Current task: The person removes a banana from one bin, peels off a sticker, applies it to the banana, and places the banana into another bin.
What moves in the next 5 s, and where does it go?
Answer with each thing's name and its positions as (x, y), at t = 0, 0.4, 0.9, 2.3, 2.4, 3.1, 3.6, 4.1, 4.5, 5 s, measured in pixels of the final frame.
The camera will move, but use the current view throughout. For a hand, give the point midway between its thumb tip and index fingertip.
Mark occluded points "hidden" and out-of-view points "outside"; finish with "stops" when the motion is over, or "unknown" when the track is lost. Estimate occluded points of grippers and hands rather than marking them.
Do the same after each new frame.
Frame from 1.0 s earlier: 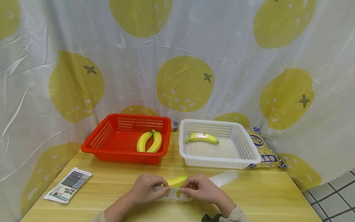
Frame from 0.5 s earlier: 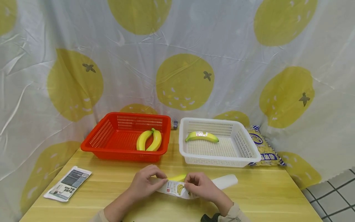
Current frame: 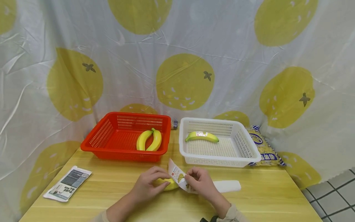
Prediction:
white sticker backing strip: (190, 187) (177, 190) stops
banana label sticker: (179, 176) (173, 179) (175, 183) (174, 180) (174, 180) (172, 181) stops
left hand: (166, 182) (168, 185) (168, 189) (166, 187) (166, 187) (165, 186) stops
right hand: (181, 179) (173, 185) (171, 188) stops

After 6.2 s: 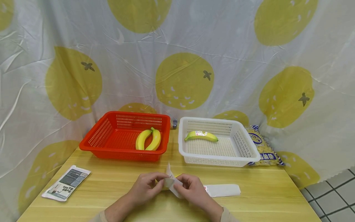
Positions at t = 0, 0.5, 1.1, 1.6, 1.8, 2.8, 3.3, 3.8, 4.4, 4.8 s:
white sticker backing strip: (176, 189) (176, 189) (177, 189) (177, 189) (177, 189) (177, 190) (177, 194) (181, 204) (190, 209) (192, 209)
banana label sticker: (168, 181) (167, 180) (167, 179) (165, 179) (164, 178) (163, 177) (163, 177) (160, 171) (163, 169) (169, 176)
left hand: (162, 181) (161, 180) (161, 179) (159, 177) (158, 176) (157, 174) (156, 174) (151, 168) (152, 168) (159, 175)
right hand: (169, 186) (169, 186) (169, 185) (170, 185) (170, 185) (170, 185) (170, 189) (170, 200) (170, 201) (173, 173)

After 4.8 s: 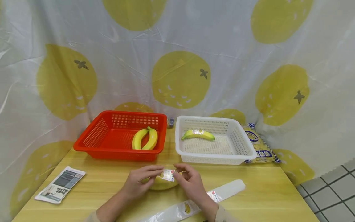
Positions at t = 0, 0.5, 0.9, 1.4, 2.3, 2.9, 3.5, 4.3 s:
banana label sticker: (166, 175) (164, 179) (163, 183) (164, 181) (163, 181) stops
left hand: (156, 174) (156, 175) (157, 181) (157, 182) (155, 183) (158, 182) (159, 183) (155, 184)
right hand: (170, 173) (165, 177) (164, 179) (163, 180) (163, 182) (162, 183) (161, 184) (164, 184)

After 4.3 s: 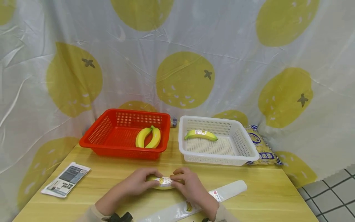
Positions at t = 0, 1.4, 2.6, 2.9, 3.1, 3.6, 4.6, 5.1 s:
yellow banana with green tip: (164, 183) (189, 180) (200, 136) (200, 141) (200, 141) (200, 143) (201, 138) (201, 138)
banana label sticker: (164, 181) (191, 180) (198, 133) (200, 139) (200, 140) (201, 142) (201, 138) (201, 138)
left hand: (158, 182) (182, 152) (181, 153) (182, 153) (182, 153) (182, 153) (183, 153) (151, 125)
right hand: (167, 182) (194, 182) (200, 135) (200, 140) (201, 141) (201, 145) (193, 128) (161, 148)

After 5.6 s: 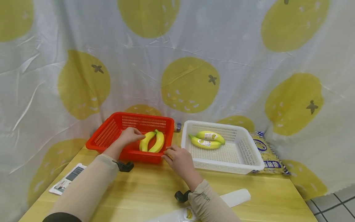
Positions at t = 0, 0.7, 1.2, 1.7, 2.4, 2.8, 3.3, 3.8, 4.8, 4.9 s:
yellow banana with green stem: (145, 140) (147, 138) (145, 137) (139, 131) (154, 142) (172, 175) stops
white sticker backing strip: (191, 213) (191, 213) (191, 213) (191, 213) (191, 213) (191, 213) (191, 213) (190, 210) (188, 184) (189, 185)
left hand: (139, 138) (138, 148) (135, 143) (125, 137) (139, 152) (155, 179) (154, 179) (155, 177) (148, 177) (148, 176)
right hand: (159, 156) (159, 156) (159, 156) (159, 156) (176, 160) (197, 170) (194, 199) (190, 209) (188, 184) (188, 184)

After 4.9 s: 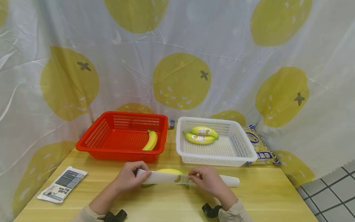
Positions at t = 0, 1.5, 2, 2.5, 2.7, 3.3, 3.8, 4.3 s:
white sticker backing strip: (187, 179) (172, 192) (170, 192) (170, 193) (170, 193) (172, 194) stops
left hand: (144, 175) (152, 171) (163, 197) (163, 196) (162, 195) (163, 194) (163, 193) (161, 191)
right hand: (185, 180) (172, 190) (168, 191) stops

